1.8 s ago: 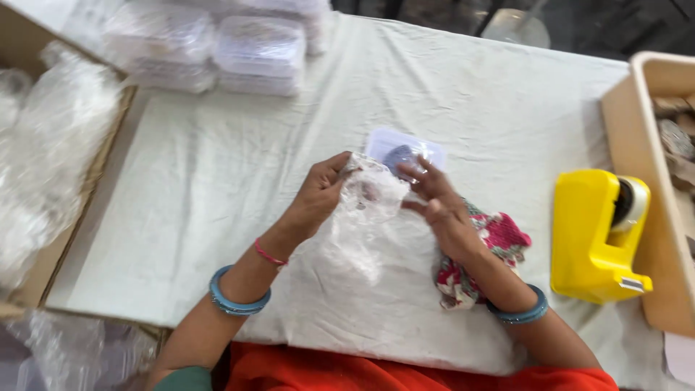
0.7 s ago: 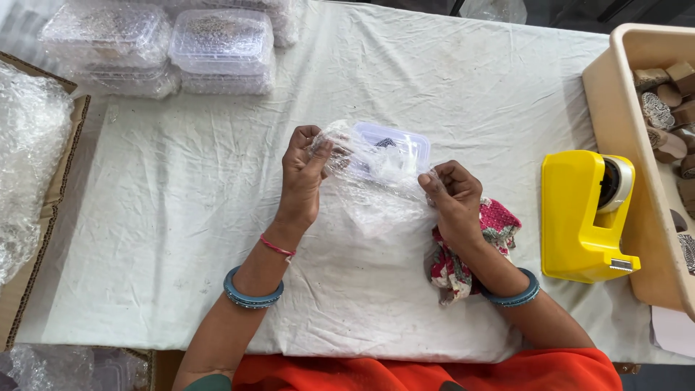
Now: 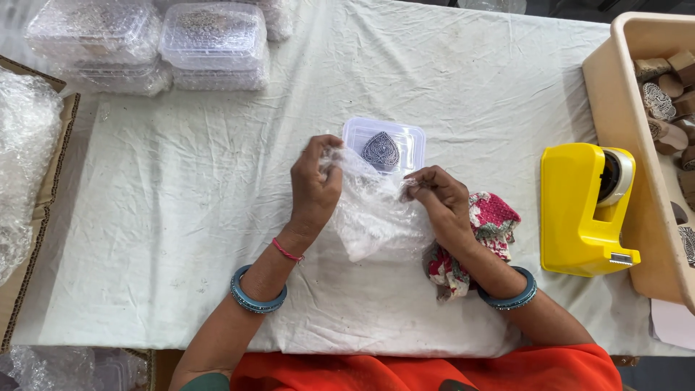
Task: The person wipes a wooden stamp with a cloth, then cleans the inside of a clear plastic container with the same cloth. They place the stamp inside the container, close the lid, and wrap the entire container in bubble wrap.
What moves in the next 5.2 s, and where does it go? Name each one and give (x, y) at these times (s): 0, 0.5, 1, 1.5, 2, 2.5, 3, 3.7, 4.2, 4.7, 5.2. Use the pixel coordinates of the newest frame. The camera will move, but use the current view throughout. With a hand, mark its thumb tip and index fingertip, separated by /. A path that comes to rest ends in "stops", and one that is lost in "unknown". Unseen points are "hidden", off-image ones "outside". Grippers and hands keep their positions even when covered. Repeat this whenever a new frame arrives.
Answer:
bubble wrap sheet: (371, 206) (379, 229) (372, 224) (373, 217) (379, 238) (394, 245) (396, 223) (387, 228) (380, 234) (366, 232) (374, 244)
left hand: (336, 160)/(340, 136) (378, 192)/(387, 174) (361, 174)/(359, 174) (353, 170)/(351, 161) (376, 195)/(376, 185) (391, 212)/(384, 207) (377, 180)/(374, 183) (370, 184)/(366, 154) (379, 187)/(373, 184) (352, 165)/(349, 167) (381, 183)/(364, 158)
right hand: (416, 188)/(409, 183) (414, 191)/(408, 188) (408, 186)/(413, 188) (420, 178)/(421, 182) (404, 187)/(408, 182) (412, 174)/(418, 175) (453, 150)/(442, 155) (417, 177)/(412, 176) (398, 191)/(399, 190) (397, 201)/(405, 207) (404, 189)/(401, 192)

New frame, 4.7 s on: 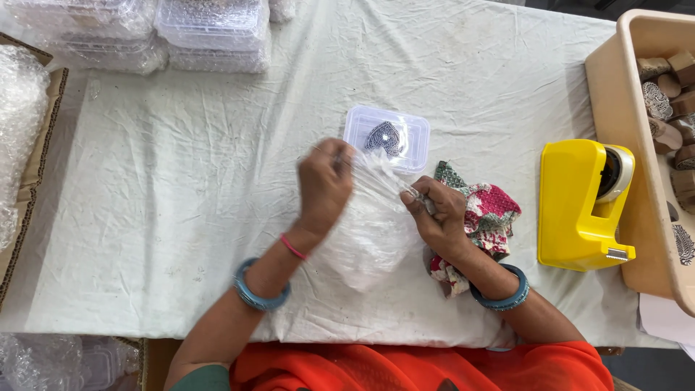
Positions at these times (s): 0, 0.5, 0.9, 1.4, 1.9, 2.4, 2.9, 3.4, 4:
bubble wrap sheet: (369, 223) (377, 235) (374, 227) (362, 178) (362, 169) (375, 189) (364, 193) (389, 208) (383, 217)
left hand: (357, 154)/(354, 156) (388, 174)/(371, 147) (345, 146)/(356, 158) (285, 109)/(299, 122) (280, 111)/(290, 127) (271, 121)/(271, 98) (408, 202)/(407, 177) (392, 183)/(387, 184) (372, 180)/(383, 158)
right hand: (401, 192)/(409, 199) (408, 181)/(404, 184) (408, 182)/(410, 194) (425, 164)/(419, 159) (442, 159)/(436, 151) (450, 150)/(453, 142) (443, 171)/(425, 159) (425, 172)/(429, 167) (416, 173)/(420, 167)

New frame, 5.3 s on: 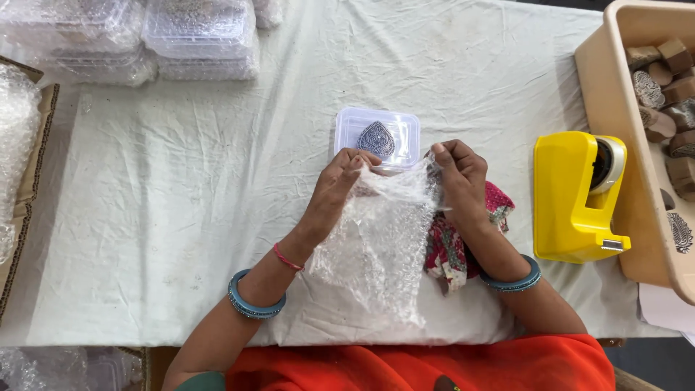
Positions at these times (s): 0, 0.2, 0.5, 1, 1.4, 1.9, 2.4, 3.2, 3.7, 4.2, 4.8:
bubble wrap sheet: (377, 239) (396, 247) (416, 261) (360, 231) (379, 208) (387, 184) (375, 146) (362, 149) stops
left hand: (360, 162)/(376, 164) (363, 163)/(380, 166) (423, 249)/(410, 168) (334, 140)/(338, 163) (313, 122)/(322, 138) (308, 116)/(317, 105) (335, 119)/(334, 59) (326, 109)/(307, 59) (349, 135)/(319, 113) (326, 139)/(327, 114) (332, 139)/(347, 124)
right hand: (439, 145)/(430, 156) (437, 146)/(432, 160) (430, 149)/(431, 168) (404, 192)/(408, 191) (432, 148)/(434, 122) (450, 136)/(455, 132) (440, 133)/(443, 112) (377, 188)/(385, 124) (380, 192)/(390, 126) (380, 194)/(386, 130) (379, 197)/(384, 127)

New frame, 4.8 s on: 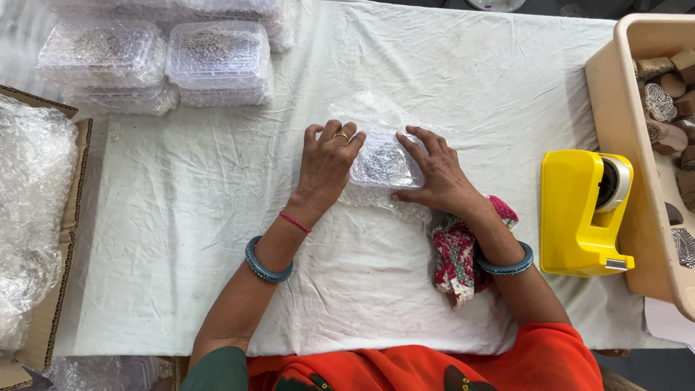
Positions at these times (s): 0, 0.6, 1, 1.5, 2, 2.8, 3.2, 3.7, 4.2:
bubble wrap sheet: (380, 161) (375, 159) (356, 155) (379, 159) (380, 153) (388, 156) (388, 153) (388, 163) (352, 165)
clear plastic container with stamp inside: (387, 161) (384, 160) (383, 160) (399, 159) (392, 154) (391, 156) (389, 153) (389, 160) (361, 157)
left hand: (347, 149)/(361, 134) (341, 141)/(347, 131) (288, 124)/(295, 118) (400, 171)/(392, 125) (404, 178)/(382, 121) (395, 192)/(377, 119) (376, 196)/(357, 114) (372, 167)/(349, 116) (301, 141)/(302, 147)
right hand: (394, 205)/(397, 136) (400, 199)/(398, 137) (399, 199)/(399, 138) (413, 201)/(420, 126) (441, 158)/(452, 133) (388, 169)/(390, 137) (400, 201)/(414, 119) (423, 171)/(433, 129) (461, 138)/(446, 136)

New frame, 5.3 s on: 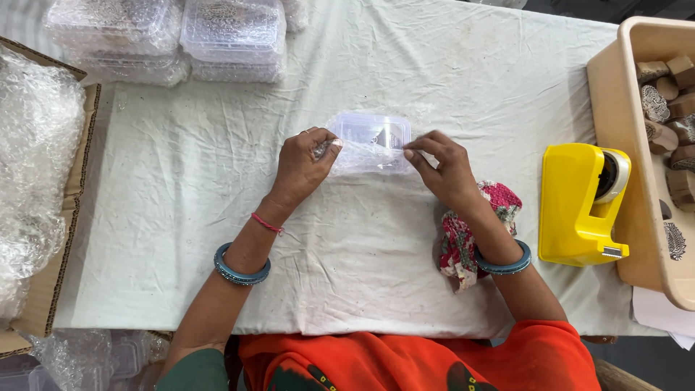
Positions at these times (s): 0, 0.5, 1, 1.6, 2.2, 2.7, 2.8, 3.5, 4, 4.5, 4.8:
bubble wrap sheet: (367, 150) (360, 147) (354, 146) (366, 143) (367, 153) (362, 174) (363, 174) stops
left hand: (340, 143)/(337, 143) (351, 161)/(339, 133) (368, 201)/(365, 172) (354, 154)/(347, 128) (347, 130)/(350, 107) (367, 124)/(364, 97) (379, 161)/(379, 117) (366, 188)/(377, 136) (368, 187)/(368, 130) stops
right hand: (406, 155)/(406, 146) (386, 164)/(384, 154) (380, 159)/(378, 153) (399, 112)/(406, 119) (392, 134)/(398, 126) (399, 106)/(400, 104) (400, 105)/(401, 104) (397, 102)/(401, 105) (403, 141)/(401, 136) (428, 153)/(418, 146) (395, 228)/(381, 187)

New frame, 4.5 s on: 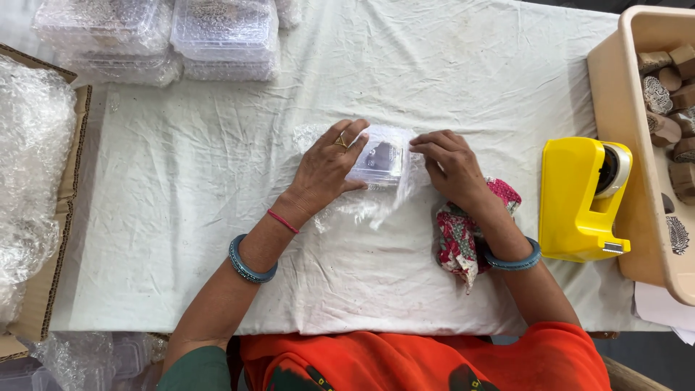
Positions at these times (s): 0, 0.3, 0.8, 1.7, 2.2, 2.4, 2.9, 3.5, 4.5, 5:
bubble wrap sheet: (367, 176) (362, 178) (361, 169) (354, 156) stops
left hand: (363, 187)/(365, 134) (364, 187)/(365, 136) (364, 170)/(365, 148) (316, 119)/(312, 107) (334, 142)/(326, 143) (297, 126)/(298, 137) (297, 152)/(295, 160) (337, 158)/(330, 147) (340, 194)/(346, 185) (377, 184)/(375, 152)
right hand: (424, 155)/(413, 148) (390, 232)/(374, 191) (391, 171)/(395, 168) (383, 149)/(395, 149) stops

